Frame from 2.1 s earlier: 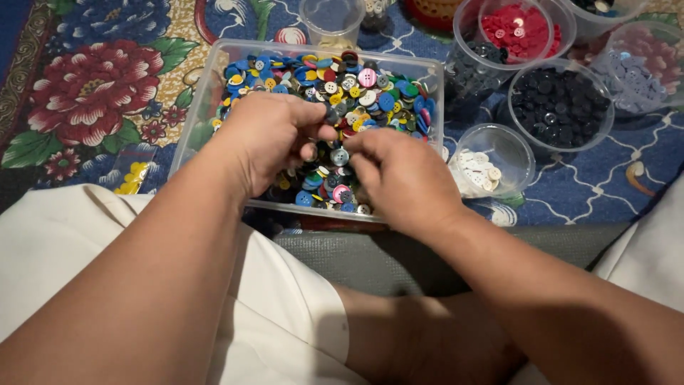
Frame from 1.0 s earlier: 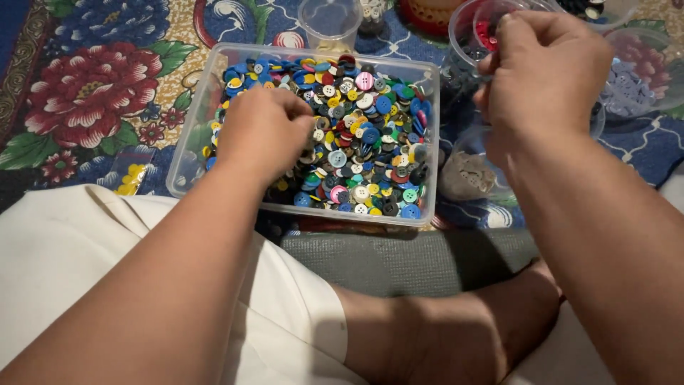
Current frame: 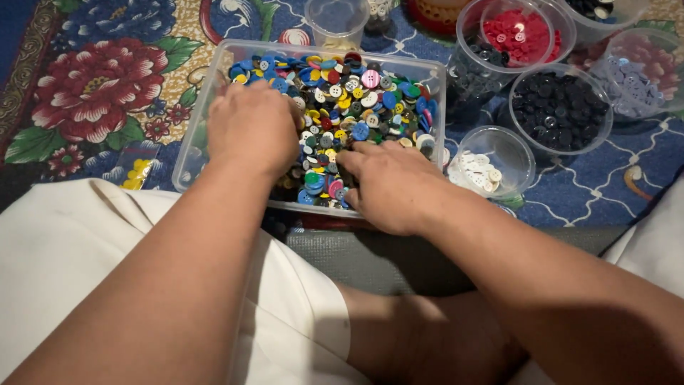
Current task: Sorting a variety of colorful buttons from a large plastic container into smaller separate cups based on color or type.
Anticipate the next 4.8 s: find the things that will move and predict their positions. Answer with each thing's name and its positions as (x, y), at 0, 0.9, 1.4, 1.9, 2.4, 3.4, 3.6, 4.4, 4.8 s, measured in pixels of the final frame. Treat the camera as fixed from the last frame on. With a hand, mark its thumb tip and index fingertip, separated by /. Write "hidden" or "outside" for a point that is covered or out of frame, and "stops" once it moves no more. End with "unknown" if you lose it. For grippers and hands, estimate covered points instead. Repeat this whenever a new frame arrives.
handful of mixed buttons: hidden (340, 178) (321, 128) (379, 108) hidden hidden hidden hidden hidden
left hand: (287, 116)/(296, 129) (322, 188)/(331, 183) (290, 132)/(289, 110) (280, 116)/(288, 111) (335, 128)/(331, 118) (304, 101)/(310, 101) (285, 94)/(294, 92) (302, 77)/(301, 82) (360, 107)/(359, 112)
right hand: (349, 194)/(344, 158) (336, 204)/(334, 171) (325, 106)/(319, 113) (379, 93)/(370, 61) (393, 131)/(375, 126) (365, 145)/(372, 146) (372, 136)/(379, 141) (526, 25)/(514, 13) (402, 97)/(400, 74)

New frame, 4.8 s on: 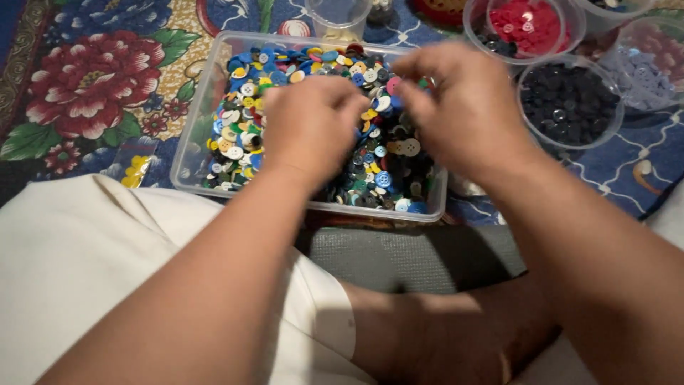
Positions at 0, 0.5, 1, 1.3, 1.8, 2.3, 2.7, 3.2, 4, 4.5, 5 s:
small dark button: hidden hidden hidden hidden hidden hidden hidden hidden hidden (350, 110) (378, 98)
left hand: (360, 102)/(359, 107) (323, 73)/(321, 56) (336, 89)/(343, 90) (359, 109)/(364, 107) (282, 104)/(294, 102) (283, 111)/(281, 100) (333, 142)/(337, 134) (326, 126)/(321, 135) (322, 108)/(329, 116) (347, 116)/(339, 110) (279, 84)/(282, 99)
right hand: (403, 92)/(401, 69) (506, 19)/(486, 18) (456, 58)/(441, 49) (385, 116)/(381, 108) (470, 56)/(461, 48) (384, 146)/(381, 141) (366, 176)/(370, 182) (373, 159)/(373, 159) (370, 135)/(375, 137) (360, 122)/(355, 114) (389, 105)/(390, 100)

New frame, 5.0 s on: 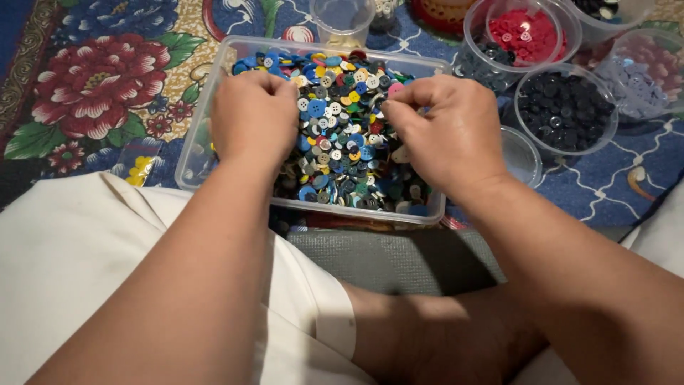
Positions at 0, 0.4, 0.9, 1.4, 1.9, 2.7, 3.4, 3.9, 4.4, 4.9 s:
left hand: (285, 87)/(287, 102) (324, 102)/(323, 100) (335, 99)/(331, 100) (380, 98)/(385, 106) (395, 146)/(407, 138) (300, 135)/(303, 137) (346, 107)/(341, 112) (328, 125)/(313, 117) (347, 126)/(337, 125) (338, 91)/(344, 96)
right hand: (394, 108)/(395, 104) (465, 57)/(460, 66) (512, 40)/(515, 31) (402, 111)/(402, 106) (505, 14)/(497, 34) (370, 175)/(364, 170) (366, 177)/(378, 189) (372, 180)/(377, 188) (370, 177)/(379, 185) (383, 127)/(382, 120)

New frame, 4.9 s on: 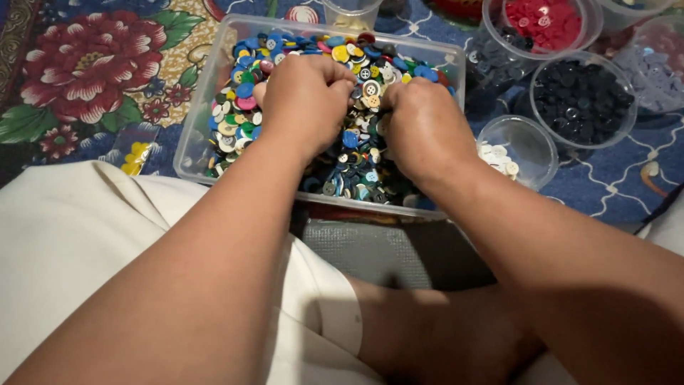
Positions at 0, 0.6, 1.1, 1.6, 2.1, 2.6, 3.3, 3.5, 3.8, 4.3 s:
small dark button: hidden hidden (398, 81) (394, 97) (395, 92) (400, 105) hidden hidden hidden hidden
left hand: (345, 84)/(352, 89) (339, 101)/(351, 94) (355, 72)/(360, 62) (367, 84)/(356, 76) (361, 81)/(350, 88) (390, 105)/(393, 120) (406, 102)/(418, 66) (412, 107)/(416, 68) (387, 151)/(405, 94) (378, 93)/(379, 88)
right hand: (390, 123)/(390, 115) (392, 125)/(397, 126) (405, 93)/(404, 94) (404, 107)/(401, 112) (402, 102)/(401, 107) (406, 112)/(401, 110) (534, 34)/(524, 27) (527, 46)/(511, 38) (501, 64)/(488, 55) (390, 173)/(387, 173)

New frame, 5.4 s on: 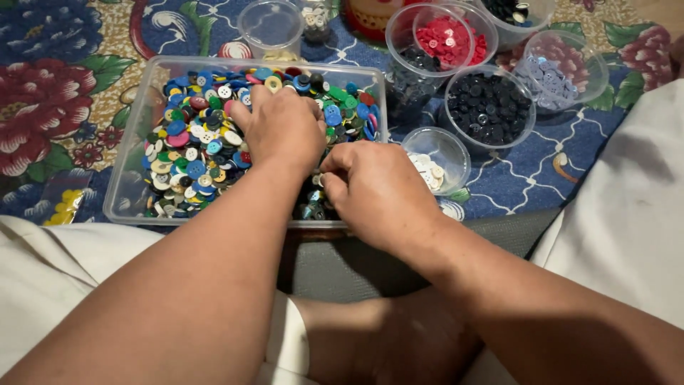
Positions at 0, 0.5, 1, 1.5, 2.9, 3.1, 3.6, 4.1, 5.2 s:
left hand: (314, 120)/(317, 125) (314, 122)/(312, 121) (318, 121)/(311, 131) (346, 171)/(344, 146) (256, 139)/(249, 136) (243, 119)/(242, 118) (287, 173)/(293, 174) (316, 219)/(309, 222) (266, 125)/(261, 127)
right hand: (330, 178)/(328, 179) (328, 181)/(325, 181) (346, 130)/(343, 131) (422, 64)/(414, 66) (320, 200)/(330, 202) (322, 199)/(331, 203) (307, 209)/(338, 221) (313, 206)/(328, 214) (292, 214)/(314, 205)

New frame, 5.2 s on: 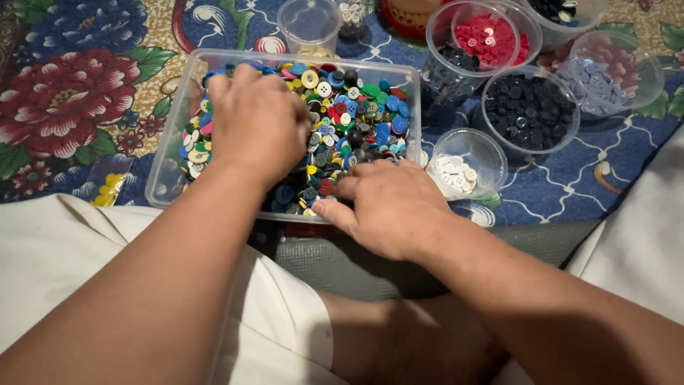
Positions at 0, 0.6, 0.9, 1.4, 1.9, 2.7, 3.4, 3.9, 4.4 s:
dark gray button: hidden (335, 111) (337, 116) (335, 114) (352, 115) hidden hidden hidden hidden
large cream four-hole button: hidden hidden hidden hidden hidden hidden (328, 131) (330, 145) hidden
left hand: (300, 117)/(296, 119) (327, 113)/(338, 117) (323, 116)/(333, 112) (323, 118)/(327, 115) (334, 119)/(344, 109) (273, 122)/(281, 117) (327, 112)/(335, 117) (330, 112)/(342, 127) (327, 116)/(337, 126)
right hand: (321, 205)/(342, 198) (345, 117)/(341, 123) (360, 104)/(356, 111) (353, 114)/(348, 123) (364, 107)/(354, 108) (488, 33)/(487, 29) (355, 114)/(348, 108) (354, 113)/(351, 120) (360, 100)/(360, 118)

